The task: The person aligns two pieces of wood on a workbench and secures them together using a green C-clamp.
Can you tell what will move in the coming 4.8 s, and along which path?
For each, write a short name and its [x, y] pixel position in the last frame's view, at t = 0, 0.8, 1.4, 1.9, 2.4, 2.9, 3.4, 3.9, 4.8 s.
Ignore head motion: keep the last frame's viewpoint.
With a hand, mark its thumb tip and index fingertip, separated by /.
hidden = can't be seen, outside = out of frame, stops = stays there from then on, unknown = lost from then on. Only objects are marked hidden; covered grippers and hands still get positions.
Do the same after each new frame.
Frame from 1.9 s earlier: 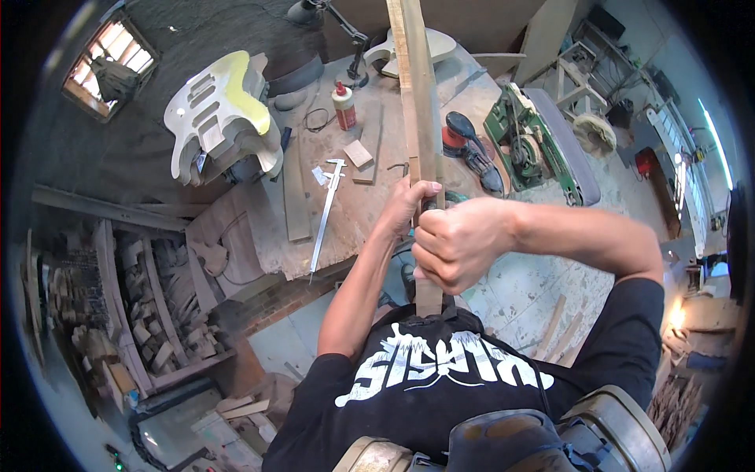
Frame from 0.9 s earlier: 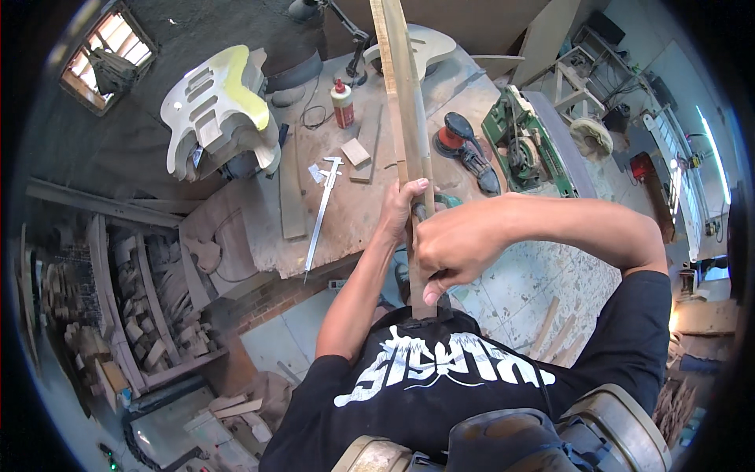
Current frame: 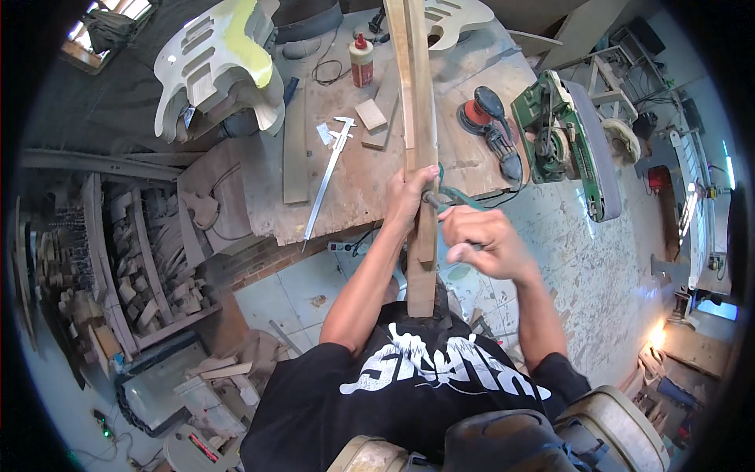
pair of long wooden pieces: [421, 136] [435, 118] [443, 117] [441, 110] [457, 112] [436, 116] [442, 117] [432, 123] [494, 126]
green C-clamp: [451, 198] [497, 185] [501, 182] [500, 176] [504, 173] [493, 173] [494, 174] [488, 174] [509, 189]
left hand: [431, 168]/[429, 171] [465, 150]/[442, 139] [473, 159]/[440, 134] [466, 155]/[445, 135] [479, 163]/[454, 137] [466, 162]/[451, 143] [471, 167]/[456, 145] [460, 175]/[446, 144] [505, 222]/[465, 179]
right hand: [446, 259]/[455, 252] [543, 183]/[542, 198] [569, 182]/[551, 196] [533, 193]/[553, 176] [533, 165]/[551, 168] [530, 168]/[546, 172] [532, 169]/[550, 172] [536, 163]/[549, 172] [522, 180]/[535, 176]

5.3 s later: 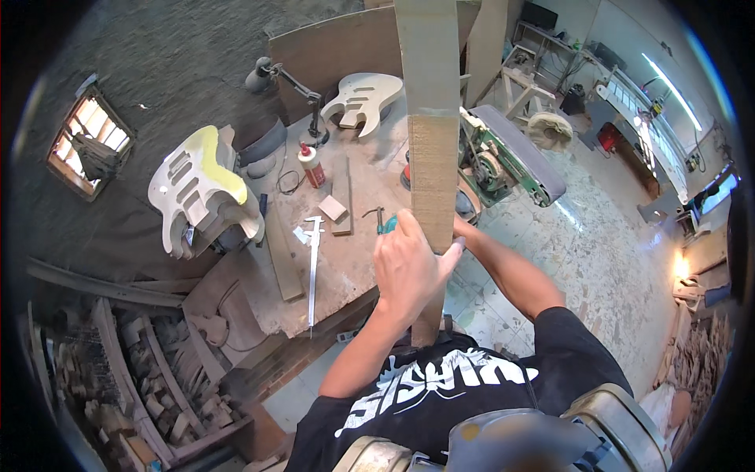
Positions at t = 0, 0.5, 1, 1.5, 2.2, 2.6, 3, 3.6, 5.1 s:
pair of long wooden pieces: [433, 165] [413, 165] [403, 160] [397, 160] [369, 184] [339, 188] [336, 190] [354, 182] [309, 176]
green C-clamp: [388, 225] [374, 224] hidden hidden [433, 213] [414, 233] [408, 263] [437, 246] [388, 238]
left hand: [454, 245]/[413, 227] [442, 233]/[397, 222] [434, 229]/[390, 217] [428, 227]/[385, 215] [401, 209]/[380, 197] [359, 211]/[372, 187] [344, 234]/[380, 185] [327, 192]/[379, 176] [298, 206]/[335, 194]
right hand: [412, 214]/[410, 204] [393, 212]/[386, 203] [393, 203]/[381, 195] [400, 206]/[395, 202] [467, 212]/[469, 199] [436, 315]/[425, 267] [421, 267]/[415, 258] [411, 263]/[404, 257] [410, 260]/[401, 264]

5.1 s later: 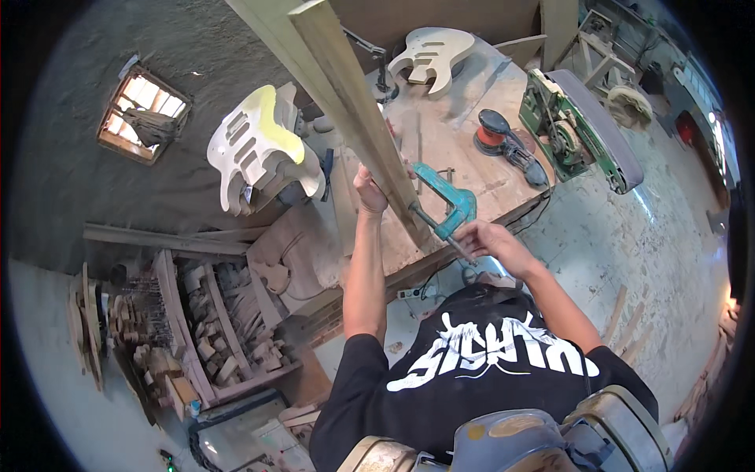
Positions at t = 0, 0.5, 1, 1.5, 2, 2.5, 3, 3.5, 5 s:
pair of long wooden pieces: [368, 136] [349, 129] [344, 137] [346, 140] [341, 142] [345, 136] [338, 135] [350, 135] [402, 102]
green C-clamp: [451, 205] [434, 194] [432, 197] [433, 197] [432, 199] [436, 190] [428, 180] [442, 195] [461, 151]
left hand: [356, 167]/[397, 154] [347, 154]/[391, 144] [335, 173]/[382, 145] [342, 177]/[379, 149] [341, 177]/[378, 151] [339, 171]/[380, 145] [328, 164]/[366, 137] [341, 168]/[385, 144] [403, 116]/[401, 104]
right hand: [471, 233]/[462, 234] [445, 256]/[443, 262] [447, 265]/[453, 273] [449, 266]/[453, 275] [449, 270]/[457, 274] [459, 252]/[467, 260] [464, 224]/[478, 242] [465, 261]/[481, 268] [502, 128]/[496, 138]

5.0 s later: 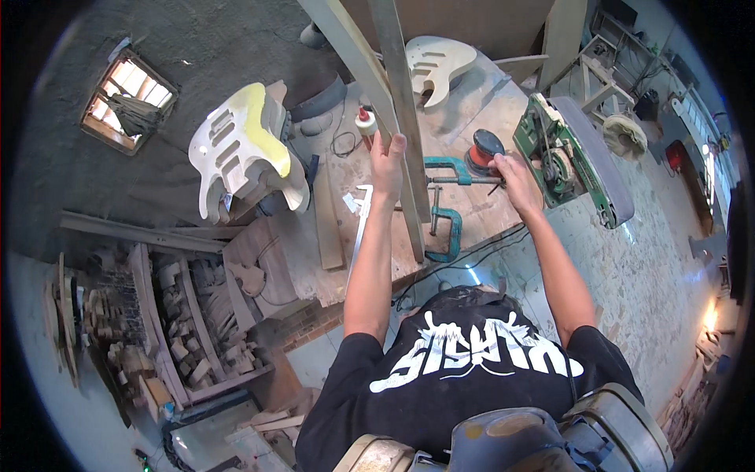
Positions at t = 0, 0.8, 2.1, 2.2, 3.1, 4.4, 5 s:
pair of long wooden pieces: [398, 118] [406, 119] [400, 142] [401, 142] [398, 139] [392, 156] [388, 139]
green C-clamp: [453, 172] [455, 183] [456, 187] [456, 188] [454, 193] [437, 195] [384, 252]
left hand: [398, 134]/[396, 118] [413, 152]/[409, 147] [407, 185]/[402, 153] [407, 185]/[403, 153] [396, 151]/[389, 123] [446, 197]/[374, 178] [413, 201]/[403, 153]
right hand: [498, 153]/[490, 162] [386, 131]/[391, 108] [376, 143]/[383, 118] [376, 145]/[385, 119] [401, 92]/[383, 95] [368, 170]/[397, 69] [414, 184]/[389, 77]

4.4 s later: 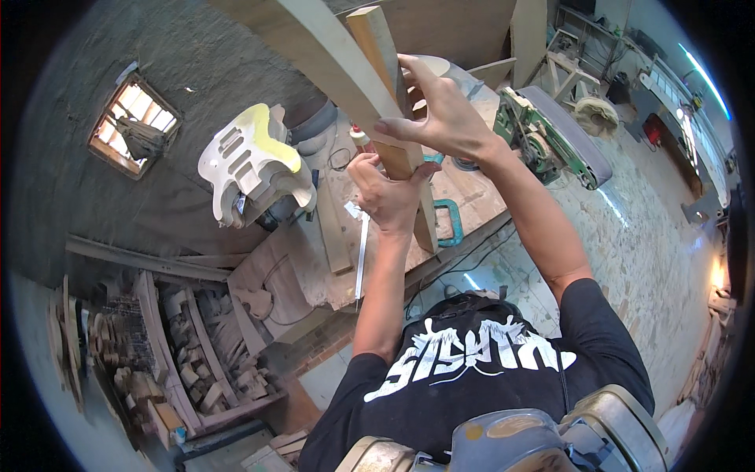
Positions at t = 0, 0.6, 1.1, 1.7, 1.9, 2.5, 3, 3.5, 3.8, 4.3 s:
pair of long wooden pieces: [393, 132] [389, 117] [404, 126] [368, 158] [364, 172] [340, 213] [333, 245] [349, 225] [374, 193] [435, 158]
green C-clamp: [433, 159] [395, 212] [401, 218] [413, 184] [412, 178] [397, 189] [405, 195] [418, 191] [432, 186] [461, 193]
left hand: [441, 167]/[378, 160] [414, 172]/[400, 137] [425, 160]/[403, 129] [414, 175]/[383, 138] [408, 194]/[375, 144] [419, 223]/[378, 198] [418, 238]/[406, 229] [428, 231]/[421, 224] [438, 222]/[432, 213] [452, 211]/[430, 195]
right hand: [378, 130]/[391, 64] [414, 135]/[386, 68] [433, 125]/[392, 73] [437, 106]/[403, 84] [428, 133]/[420, 118] [421, 160]/[425, 173] [437, 169]/[441, 181] [447, 171]/[449, 180] [455, 172]/[458, 181] [469, 169]/[472, 180]

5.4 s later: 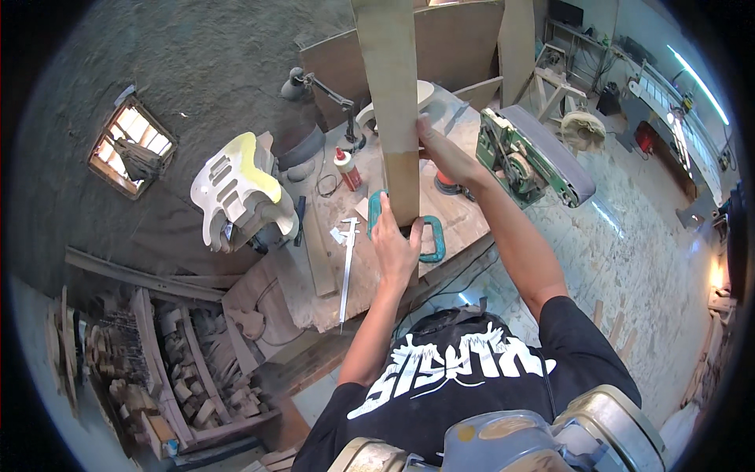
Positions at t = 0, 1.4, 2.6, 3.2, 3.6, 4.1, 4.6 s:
pair of long wooden pieces: [400, 153] [367, 151] [356, 209] [449, 275] [526, 272] [563, 265] [576, 269]
green C-clamp: [376, 206] hidden [376, 250] [443, 303] [513, 297] [537, 298] hidden
left hand: [420, 220]/[380, 195] [396, 174]/[360, 163] [380, 204]/[364, 188] [449, 247]/[440, 231] [539, 246]/[535, 230] [578, 249]/[576, 234] [584, 272]/[585, 252]
right hand: [423, 118]/[397, 120] [382, 153]/[381, 106] [510, 314]/[509, 314] [543, 405]/[538, 410] [538, 427]/[533, 428] [500, 457]/[493, 458] [483, 463]/[475, 464]

